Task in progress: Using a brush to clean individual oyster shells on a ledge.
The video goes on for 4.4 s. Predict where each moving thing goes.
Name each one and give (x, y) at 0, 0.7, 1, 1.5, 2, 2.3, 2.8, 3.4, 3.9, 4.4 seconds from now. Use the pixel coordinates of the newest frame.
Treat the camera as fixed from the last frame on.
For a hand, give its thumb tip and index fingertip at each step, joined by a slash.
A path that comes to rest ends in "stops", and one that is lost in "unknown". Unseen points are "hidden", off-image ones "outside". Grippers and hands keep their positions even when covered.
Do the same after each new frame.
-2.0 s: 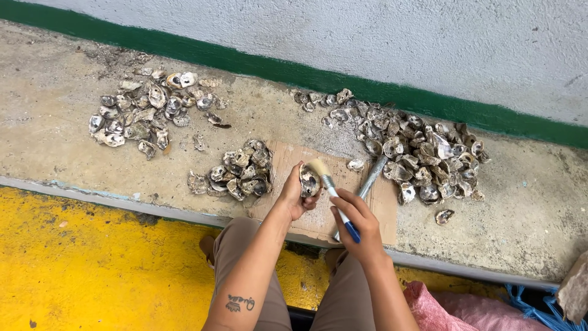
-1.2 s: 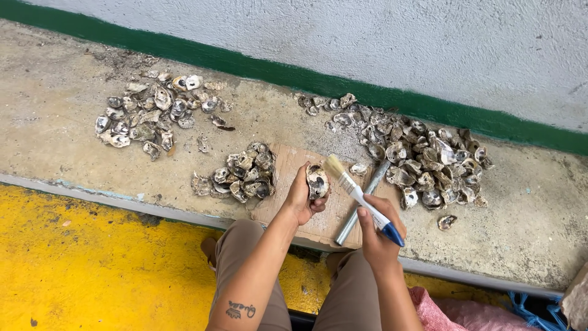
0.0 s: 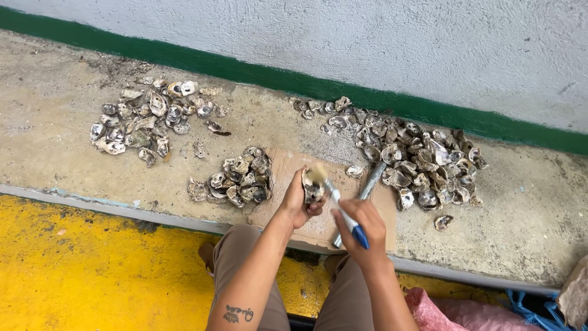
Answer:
paintbrush with white and blue handle: (339, 204) (349, 198) (345, 200) (338, 210) (343, 213) (346, 203) (338, 209) (336, 199) (328, 204) (341, 202)
large oyster shell with dark patches: (312, 188) (314, 186) (312, 185) (313, 183) (315, 175) (313, 172) (308, 170) stops
left hand: (304, 167)/(324, 187) (306, 166)/(325, 186) (303, 165)/(323, 184) (304, 164)/(325, 178) (299, 163)/(326, 166) (298, 162)/(314, 158) (297, 163)/(301, 157) (299, 166)/(298, 162) (294, 162)/(304, 158) (287, 162)/(305, 155)
right hand: (334, 209)/(340, 203) (345, 205)/(349, 197) (342, 207)/(346, 198) (336, 217)/(338, 213) (340, 217)/(342, 215) (340, 212)/(343, 207) (334, 217)/(336, 210) (334, 214)/(332, 200) (340, 234)/(325, 210) (338, 218)/(336, 204)

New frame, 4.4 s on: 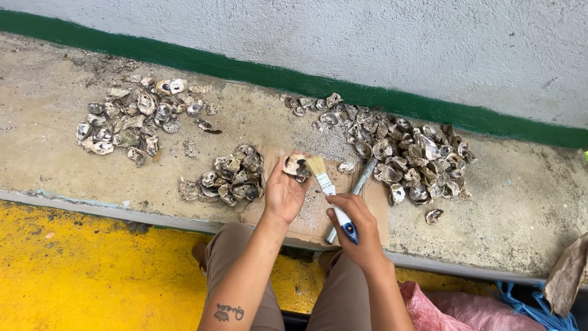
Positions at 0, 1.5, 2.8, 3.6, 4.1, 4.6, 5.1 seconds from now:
paintbrush with white and blue handle: (332, 196) (352, 195) (326, 195) (323, 195) (332, 199) (340, 188) (326, 197)
large oyster shell with dark patches: (297, 166) (306, 169) (304, 166) (309, 167) (291, 168) stops
left hand: (277, 159)/(296, 151) (307, 168)/(298, 166) (275, 157)/(299, 146) (287, 157)/(306, 149) (280, 160)/(286, 151) (276, 162)/(279, 155) (280, 159)/(280, 154)
right hand: (329, 212)/(327, 198) (349, 204)/(350, 196) (323, 213)/(323, 195) (320, 211)/(320, 193) (330, 208)/(329, 199) (336, 201)/(336, 189) (324, 207)/(325, 198)

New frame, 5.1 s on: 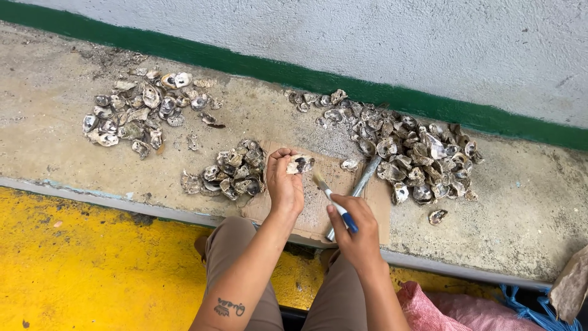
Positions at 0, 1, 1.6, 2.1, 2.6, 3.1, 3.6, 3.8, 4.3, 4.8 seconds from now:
paintbrush with white and blue handle: (333, 198) (339, 206) (353, 206) (354, 217) (361, 205) (373, 203) (365, 205) (343, 223) (342, 214) (343, 219)
large oyster shell with dark patches: (300, 165) (304, 173) (312, 175) (313, 181) (320, 182) (322, 185) (320, 187) (307, 179) (303, 174) (255, 151)
left hand: (287, 158)/(287, 153) (289, 151)/(323, 155) (285, 154)/(326, 161) (290, 161)/(332, 163) (303, 172)/(324, 146) (302, 176)/(314, 143) (298, 168)/(320, 148) (280, 162)/(305, 149) (275, 162)/(302, 155) (266, 147)/(267, 147)
right hand: (330, 208)/(332, 199) (341, 218)/(338, 208) (355, 217)/(357, 207) (359, 228)/(354, 220) (367, 215)/(363, 209) (377, 209)/(374, 202) (364, 218)/(363, 211) (342, 233)/(342, 225) (339, 232)/(339, 220) (343, 233)/(343, 221)

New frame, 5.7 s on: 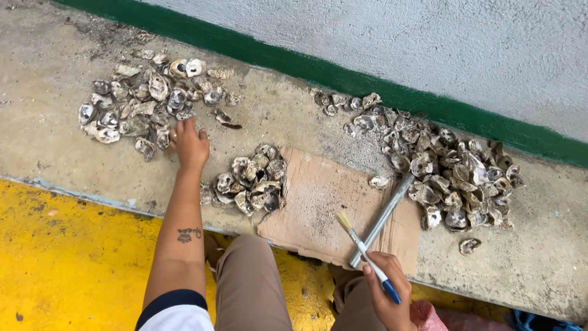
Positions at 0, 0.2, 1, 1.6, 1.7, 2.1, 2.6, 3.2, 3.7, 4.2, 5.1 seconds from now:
paintbrush with white and blue handle: (365, 253) (360, 249) (356, 216) (371, 227) (359, 230) (365, 232) (383, 231) (372, 235) (385, 231) (391, 238) (377, 235)
small flat oyster shell: (221, 116) (227, 114) (326, 171) (355, 189) (360, 192) (366, 192) (367, 190) (374, 192) (357, 192) (356, 193) (356, 179)
left hand: (203, 130)/(194, 117) (221, 123)/(223, 100) (318, 171)/(319, 168) (345, 181)/(347, 175) (348, 181)/(351, 174) (355, 183)/(359, 176) (356, 182)/(359, 177) (358, 180)/(359, 178) (354, 180)/(354, 180) (350, 184)/(355, 174) (342, 176)/(350, 173)
right hand: (367, 266)/(367, 253) (362, 262)/(360, 253) (352, 233)/(355, 215) (368, 251)/(363, 230) (361, 256)/(353, 230) (370, 261)/(359, 234) (384, 254)/(375, 236) (381, 270)/(365, 242) (390, 263)/(382, 234) (385, 259)/(392, 240) (376, 259)/(376, 240)

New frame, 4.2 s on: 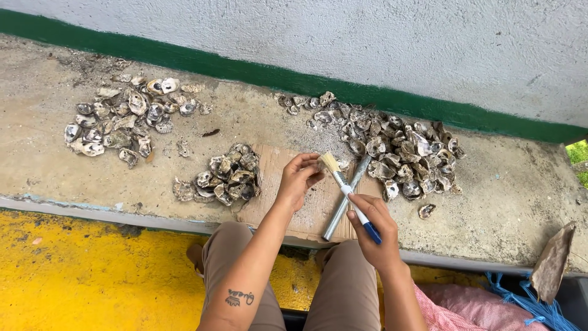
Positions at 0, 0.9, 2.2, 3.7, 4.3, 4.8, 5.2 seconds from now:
paintbrush with white and blue handle: (349, 194) (337, 193) (340, 188) (367, 191) (365, 191) (356, 188) (353, 192)
small flat oyster shell: (318, 165) (317, 153) (319, 157) (321, 168) (315, 166) (312, 163) (315, 167)
left hand: (316, 165)/(319, 157) (309, 160)/(315, 157) (309, 155)/(316, 157) (322, 174)/(325, 167) (317, 175)/(317, 170) (313, 172)/(313, 165) (312, 171)/(313, 158)
right hand: (347, 214)/(349, 195) (340, 215)/(336, 195) (339, 208)/(335, 191) (375, 203)/(373, 196) (370, 197)/(368, 190) (356, 198)/(353, 191) (354, 204)/(354, 195)

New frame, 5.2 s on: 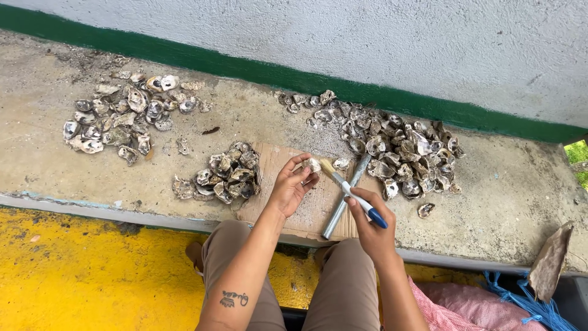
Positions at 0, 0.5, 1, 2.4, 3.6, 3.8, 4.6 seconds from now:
paintbrush with white and blue handle: (350, 190) (345, 194) (336, 195) (330, 197) (339, 195) (338, 187) (337, 197)
left hand: (309, 169)/(310, 156) (307, 167)/(317, 162) (309, 167)/(312, 153) (307, 163)/(312, 153) (304, 165)/(302, 150) (306, 165)/(302, 149) (307, 161)/(304, 145)
right hand: (351, 202)/(351, 193) (345, 205)/(345, 194) (338, 204)/(336, 197) (328, 209)/(330, 200) (334, 206)/(334, 203) (332, 200)/(332, 191) (334, 208)/(334, 202)

